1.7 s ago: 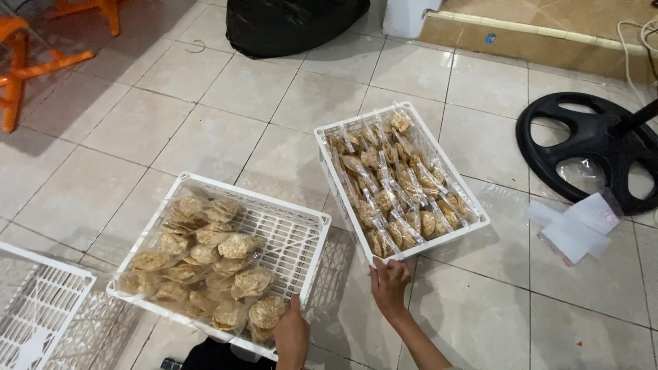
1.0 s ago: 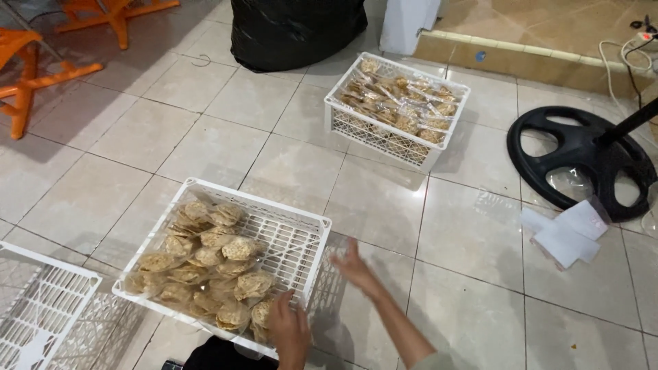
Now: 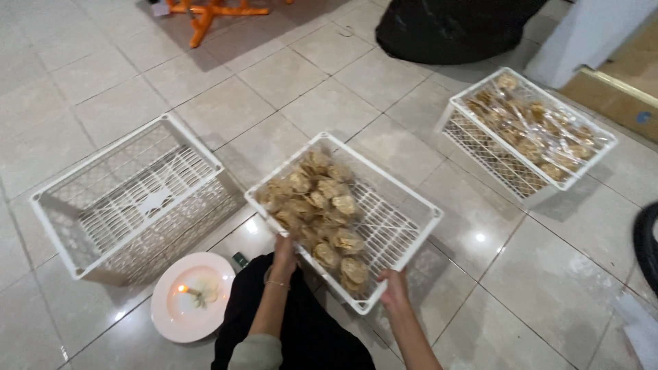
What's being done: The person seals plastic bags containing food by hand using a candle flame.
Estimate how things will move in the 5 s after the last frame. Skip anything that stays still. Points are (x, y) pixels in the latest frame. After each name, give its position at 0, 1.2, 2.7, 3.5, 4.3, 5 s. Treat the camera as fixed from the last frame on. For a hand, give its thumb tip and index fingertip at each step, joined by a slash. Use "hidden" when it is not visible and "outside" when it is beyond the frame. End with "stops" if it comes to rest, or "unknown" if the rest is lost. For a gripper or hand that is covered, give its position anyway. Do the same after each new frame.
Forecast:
white crate half filled with snack bags: (342, 221) (272, 204) (328, 201) (322, 219) stops
empty white plastic crate: (139, 203) (139, 203) (139, 203) (139, 203) (158, 199) (60, 282)
left hand: (296, 224)/(294, 220) (186, 271)/(166, 250) (263, 225)/(259, 216) (275, 239)/(258, 222) (131, 264)/(118, 260) (115, 320)/(108, 331)
right hand: (379, 279)/(390, 261) (350, 269)/(347, 242) (377, 272)/(385, 238) (357, 283)/(371, 259) (285, 279)/(273, 262) (240, 321)/(229, 315)

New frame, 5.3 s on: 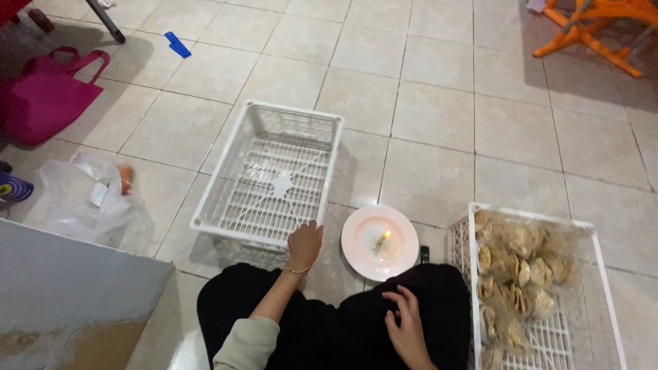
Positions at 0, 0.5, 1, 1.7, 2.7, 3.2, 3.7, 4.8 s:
empty white plastic crate: (273, 180) (271, 208) (289, 208) (281, 208) (267, 196) stops
clear plastic bag of crackers: hidden hidden (498, 364) (498, 354) (412, 288) (363, 271) (363, 271) (369, 275)
left hand: (323, 228)/(313, 227) (318, 253)/(312, 255) (417, 285)/(417, 264) (335, 270)/(318, 252) (413, 263)/(419, 268) (356, 250)/(361, 252) (352, 250)/(356, 251) (360, 259)/(364, 251)
right hand: (390, 314)/(383, 296) (463, 335)/(457, 317) outside (479, 364)/(480, 360) (445, 275)/(440, 269) (381, 259)/(379, 256) (385, 260)/(382, 254) (384, 268)/(388, 254)

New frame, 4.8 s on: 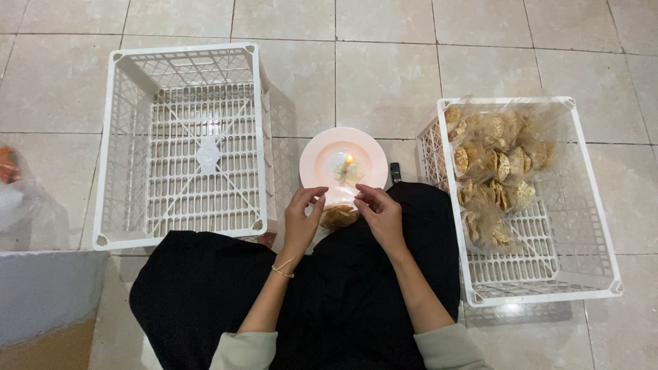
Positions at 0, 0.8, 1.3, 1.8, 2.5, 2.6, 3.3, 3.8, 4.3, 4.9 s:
left hand: (323, 197)/(327, 187) (326, 199)/(327, 199) (329, 199)/(329, 199) (343, 201)/(340, 204) (333, 201)/(334, 212) (333, 202)/(334, 211) (335, 203)/(335, 213) (332, 203)/(331, 213) (335, 205)/(335, 204) (335, 202)/(333, 207)
right hand: (353, 201)/(356, 184) (352, 200)/(352, 194) (356, 198)/(352, 194) (352, 200)/(347, 197) (345, 209)/(339, 201) (345, 208)/(340, 201) (347, 203)/(341, 198) (343, 207)/(338, 202) (346, 201)/(341, 196) (345, 201)/(341, 195)

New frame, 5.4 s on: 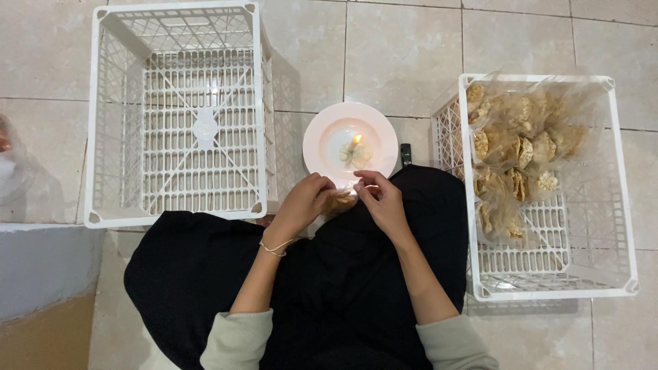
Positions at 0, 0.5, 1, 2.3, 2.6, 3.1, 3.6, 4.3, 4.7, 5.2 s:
clear plastic bag of crackers: (341, 200) (344, 200) (339, 198) (337, 188) (335, 182) (334, 173) (333, 172) stops
left hand: (335, 191)/(334, 191) (340, 193)/(338, 192) (334, 184)/(334, 185) (318, 165)/(321, 169) (318, 152)/(319, 156) (315, 143)/(317, 148) (312, 147)/(314, 149) (308, 143)/(310, 145) (310, 140)/(312, 142) (312, 139)/(315, 140)
right hand: (354, 186)/(353, 175) (353, 188)/(352, 181) (353, 185)/(352, 180) (361, 168)/(358, 167) (361, 157)/(356, 157) (356, 147)/(353, 148) (356, 146)/(352, 149) (352, 144)/(349, 147) (355, 143)/(351, 146) (358, 142)/(353, 145)

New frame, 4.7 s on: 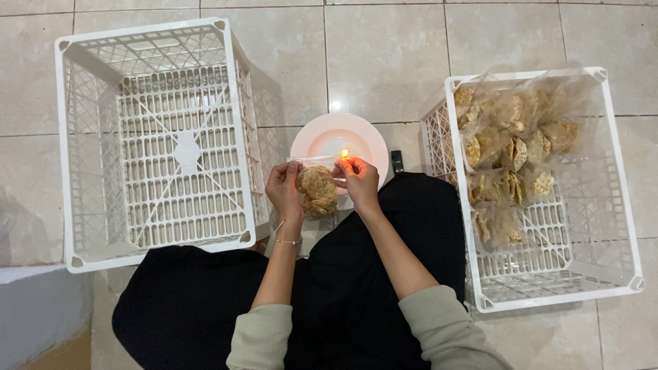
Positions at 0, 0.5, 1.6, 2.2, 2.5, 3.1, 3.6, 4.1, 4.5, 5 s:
clear plastic bag of crackers: (317, 188) (320, 187) (329, 187) (334, 187) (336, 187) (342, 188) (345, 187) (349, 189) (352, 189) (355, 190)
left hand: (292, 162)/(295, 164) (295, 160)/(298, 161) (307, 156)/(308, 159) (313, 156)/(313, 158) (315, 155)/(315, 158) (322, 155)/(321, 157) (327, 154)/(326, 156) (334, 154)/(333, 156) (339, 156)/(338, 157) (344, 156)/(344, 157)
right hand: (339, 161)/(335, 164) (343, 160)/(338, 163) (351, 159)/(348, 162) (357, 158)/(354, 161) (360, 157)/(356, 160) (369, 158)/(363, 161) (373, 161)/(367, 162) (378, 163)/(372, 165) (383, 168)/(377, 167) (384, 172)/(381, 169)

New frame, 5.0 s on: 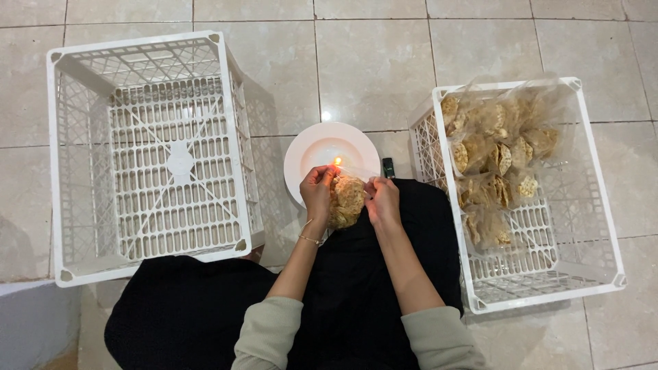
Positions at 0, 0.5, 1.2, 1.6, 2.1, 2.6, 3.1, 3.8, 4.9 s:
clear plastic bag of crackers: (347, 199) (349, 200) (350, 201) (349, 202) (340, 199) (337, 199) (341, 197) (329, 197) (312, 197)
left hand: (335, 167)/(335, 167) (338, 165)/(338, 168) (342, 167)/(342, 170) (343, 167)/(342, 170) (327, 166)/(327, 168) (321, 164)/(321, 167) (325, 163)/(325, 165) (312, 163)/(313, 165) (292, 164)/(292, 165)
right hand: (375, 181)/(372, 178) (381, 185)/(378, 184) (381, 186)/(381, 187) (382, 187)/(382, 188) (369, 179)/(368, 178) (362, 176)/(363, 176) (365, 176)/(366, 176) (354, 171)/(352, 173) (335, 167)/(332, 171)

